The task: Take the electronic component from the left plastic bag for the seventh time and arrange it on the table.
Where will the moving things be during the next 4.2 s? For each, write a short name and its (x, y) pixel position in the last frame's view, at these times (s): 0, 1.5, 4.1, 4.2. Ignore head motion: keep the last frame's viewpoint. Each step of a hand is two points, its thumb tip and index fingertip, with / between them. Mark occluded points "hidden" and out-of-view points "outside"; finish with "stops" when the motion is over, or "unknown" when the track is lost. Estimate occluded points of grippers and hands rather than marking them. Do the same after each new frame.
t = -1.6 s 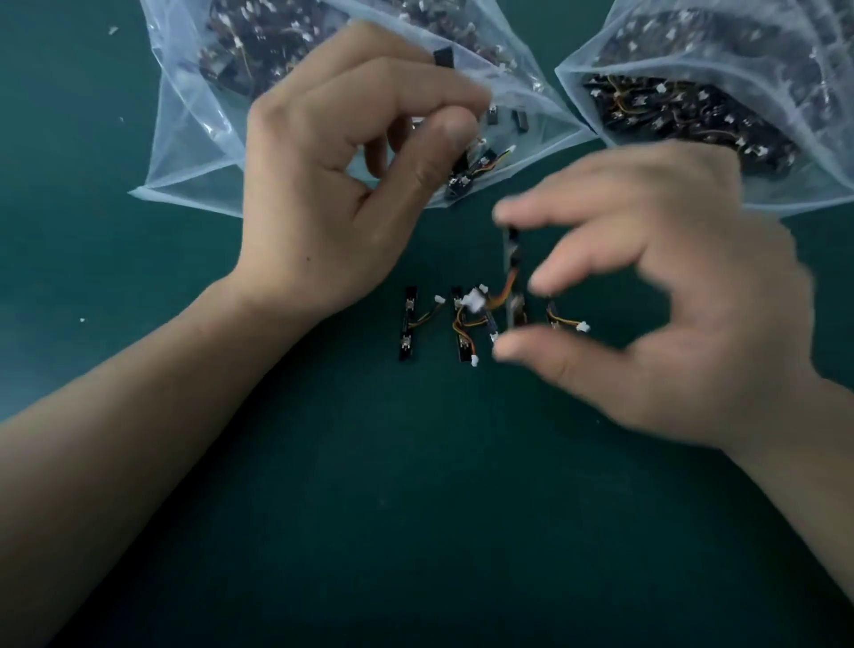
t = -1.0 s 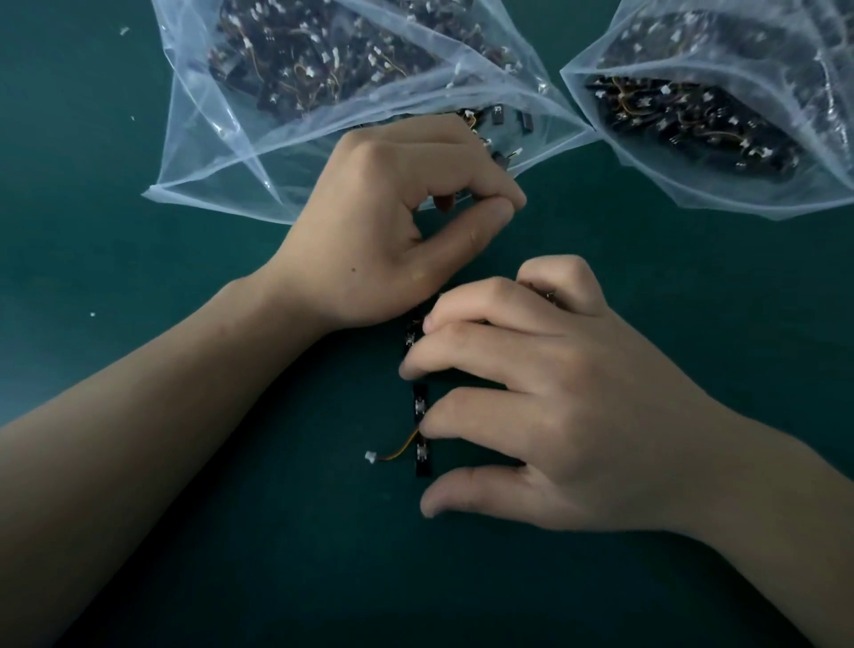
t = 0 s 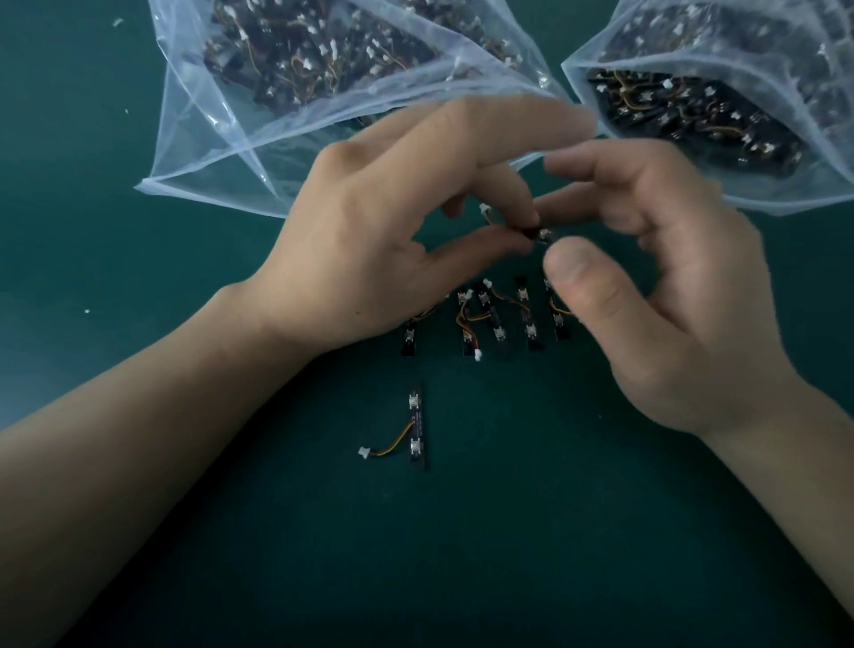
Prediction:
black circuit strip with orange wire: (536, 234) (471, 434) hidden hidden
left hand: (528, 216)/(529, 115) (468, 153)/(490, 152) (451, 183)/(489, 169) (427, 213)/(479, 188)
right hand: (560, 242)/(561, 164) (462, 499)/(459, 393) unknown

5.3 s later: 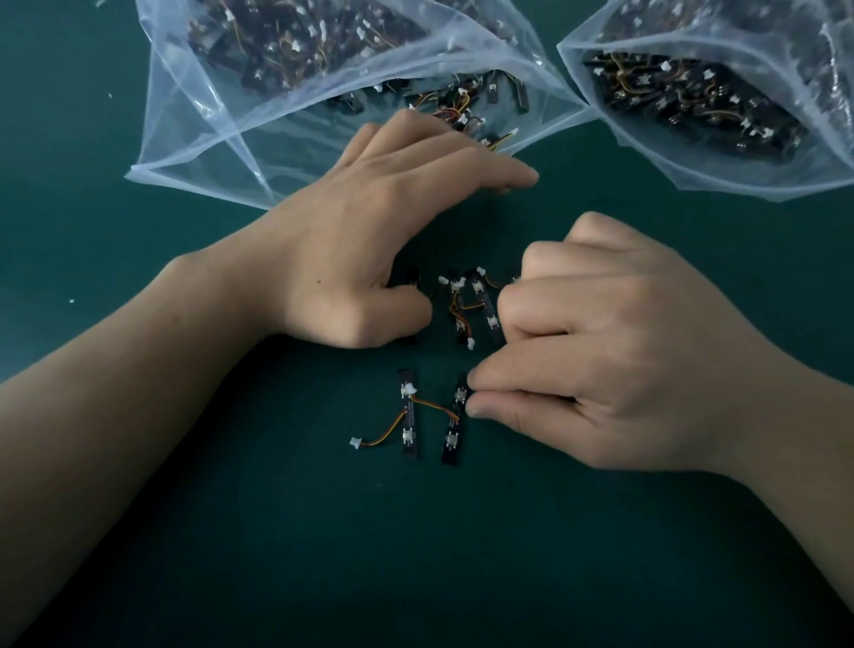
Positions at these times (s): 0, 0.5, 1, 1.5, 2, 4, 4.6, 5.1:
black circuit strip with orange wire: hidden hidden hidden (415, 151) (420, 136) hidden (503, 411) (501, 416)

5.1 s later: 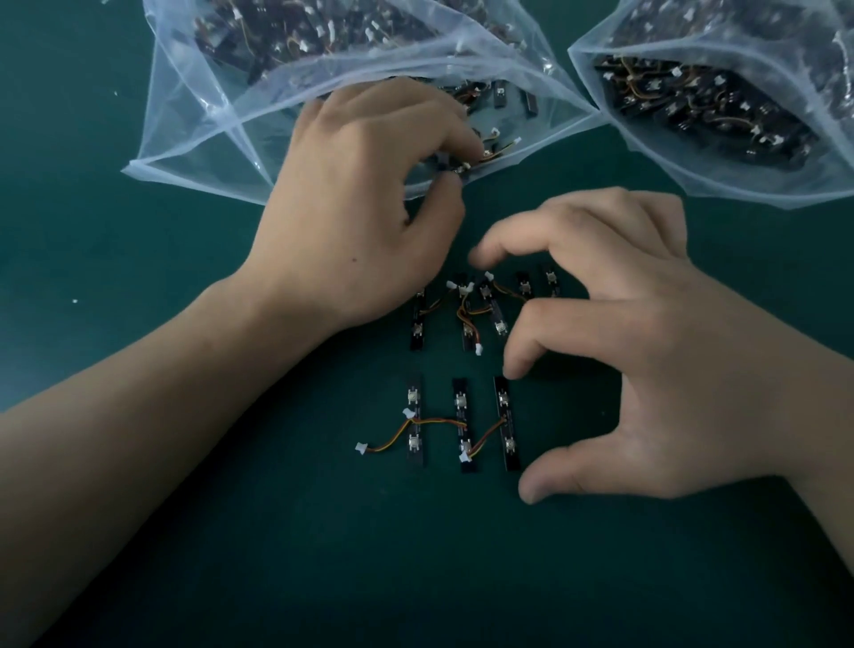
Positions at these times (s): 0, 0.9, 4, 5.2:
black circuit strip with orange wire: hidden (439, 166) (546, 415) (546, 416)
left hand: (440, 169)/(468, 152) (419, 156)/(438, 140) (432, 160)/(473, 162) (426, 158)/(445, 125)
right hand: (517, 327)/(495, 248) (493, 378)/(516, 340) (460, 472)/(485, 361) (601, 216)/(617, 229)

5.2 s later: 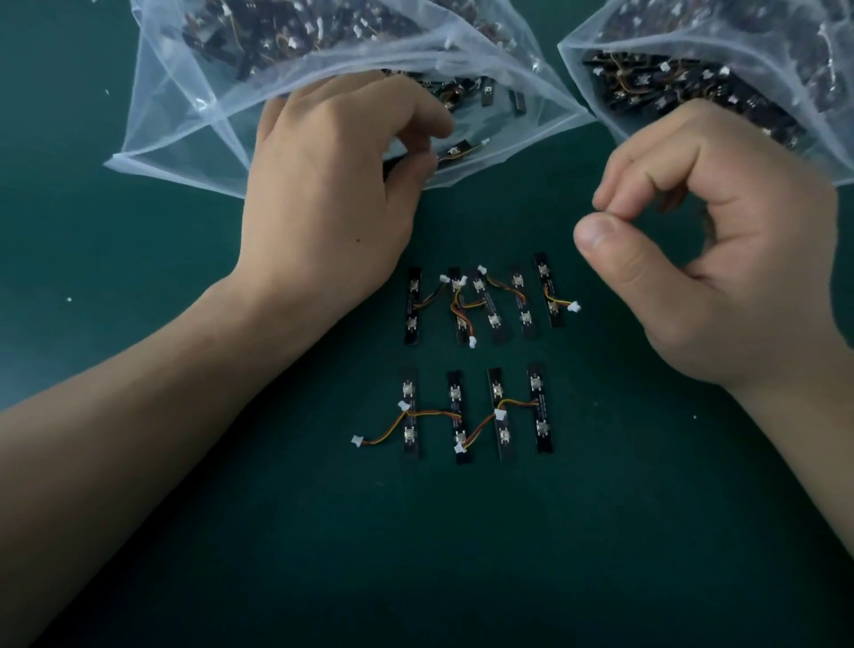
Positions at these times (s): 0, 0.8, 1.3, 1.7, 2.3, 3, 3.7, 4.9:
black circuit strip with orange wire: hidden (433, 170) (464, 134) (542, 186) (561, 206) (618, 246) (591, 389) (576, 398)
left hand: (417, 153)/(437, 120) (409, 167)/(414, 161) (434, 143)/(449, 128) (502, 202)/(525, 150) (484, 234)/(542, 161) (474, 225)/(529, 131) (447, 195)/(499, 195) (447, 188)/(500, 191)
right hand: (591, 209)/(607, 221) (583, 212)/(600, 222) (584, 207)/(597, 215) (557, 219)/(590, 136) (563, 237)/(593, 174) (646, 209)/(639, 217) (616, 365)/(615, 367) (603, 357)/(614, 357)

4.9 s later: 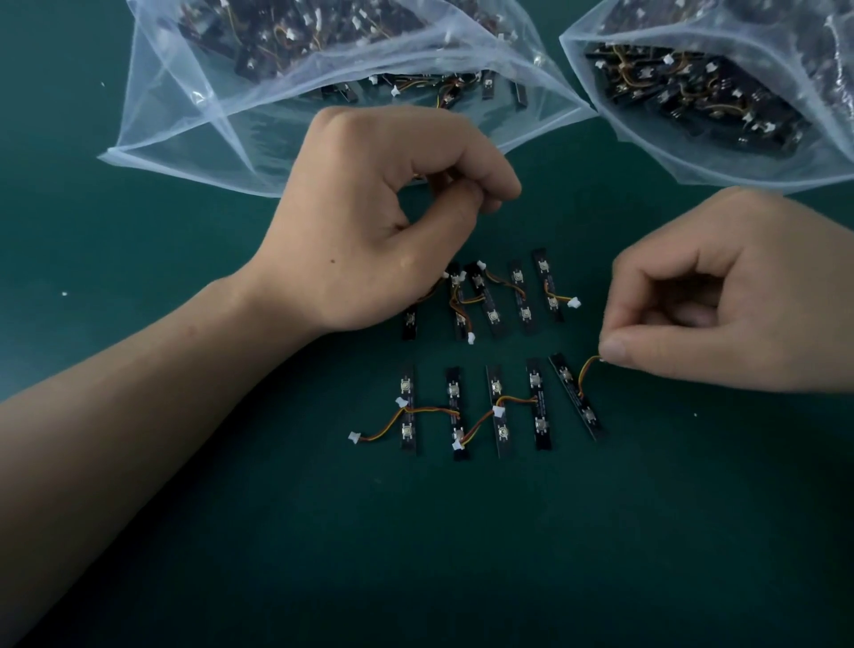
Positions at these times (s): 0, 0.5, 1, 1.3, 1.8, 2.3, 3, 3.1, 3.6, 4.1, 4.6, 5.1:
black circuit strip with orange wire: (407, 408) (407, 408) (407, 408) (407, 408) (407, 408) (407, 408) (407, 408) (407, 408) (407, 408) (407, 408) (411, 381) (415, 355)
bunch of black wired circuit strips: hidden hidden hidden hidden hidden (491, 302) (538, 298) (532, 300) (586, 242) (553, 300) (511, 342) (490, 347)
left hand: (447, 182)/(500, 185) (409, 179)/(433, 214) (409, 181)/(399, 218) (402, 180)/(384, 212) (389, 267)/(439, 267) (429, 294)/(433, 258) (526, 265)/(433, 238) (516, 265)/(428, 253) (586, 472)/(595, 413) (494, 225)/(474, 255) (408, 301)/(456, 287) (402, 324)/(441, 300)
right hand: (604, 353)/(615, 354) (579, 247)/(594, 255) (581, 251)/(596, 255) (581, 249)/(595, 254) (583, 248)/(596, 251) (556, 265)/(539, 239) (556, 275)/(509, 270) (551, 273)/(516, 274) (606, 225)/(578, 226) (563, 267)/(530, 273) (541, 312)/(507, 306) (525, 321)/(498, 311)

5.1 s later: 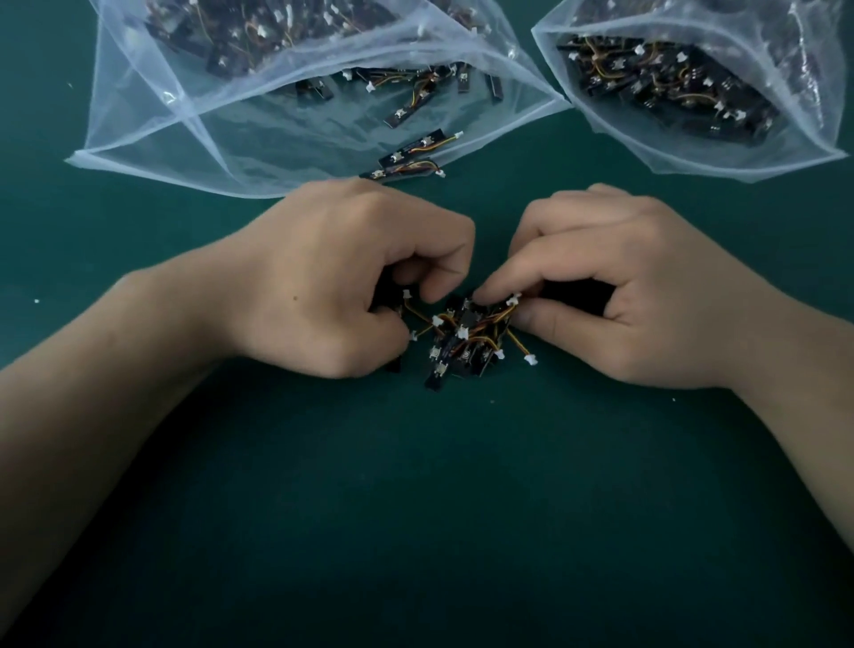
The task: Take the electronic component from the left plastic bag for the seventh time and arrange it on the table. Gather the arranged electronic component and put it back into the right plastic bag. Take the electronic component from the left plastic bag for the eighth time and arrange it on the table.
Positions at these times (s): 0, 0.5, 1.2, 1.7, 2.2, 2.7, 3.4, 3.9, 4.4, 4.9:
black circuit strip with orange wire: (396, 350) (408, 349) (416, 322) (412, 320) (409, 318) (415, 322) (415, 322) (419, 285) (535, 187) hidden
bunch of black wired circuit strips: (470, 339) (474, 336) (461, 320) (463, 310) (461, 310) (470, 289) (513, 231) (670, 89) hidden hidden
left hand: (382, 319)/(420, 295) (421, 297)/(397, 273) (443, 262)/(370, 243) (437, 251)/(362, 233) (411, 256)/(363, 237) (430, 140)/(365, 225) (453, 165)/(378, 232) (439, 292)/(464, 291) (406, 192)/(418, 190) (395, 167)/(377, 92)
right hand: (506, 313)/(478, 303) (514, 331)/(462, 274) (476, 325)/(489, 298) (477, 324)/(472, 273) (473, 318)/(473, 291) (483, 300)/(488, 279) (516, 240)/(526, 222) (497, 248)/(487, 225) (567, 165)/(579, 175) (571, 223)/(541, 236)

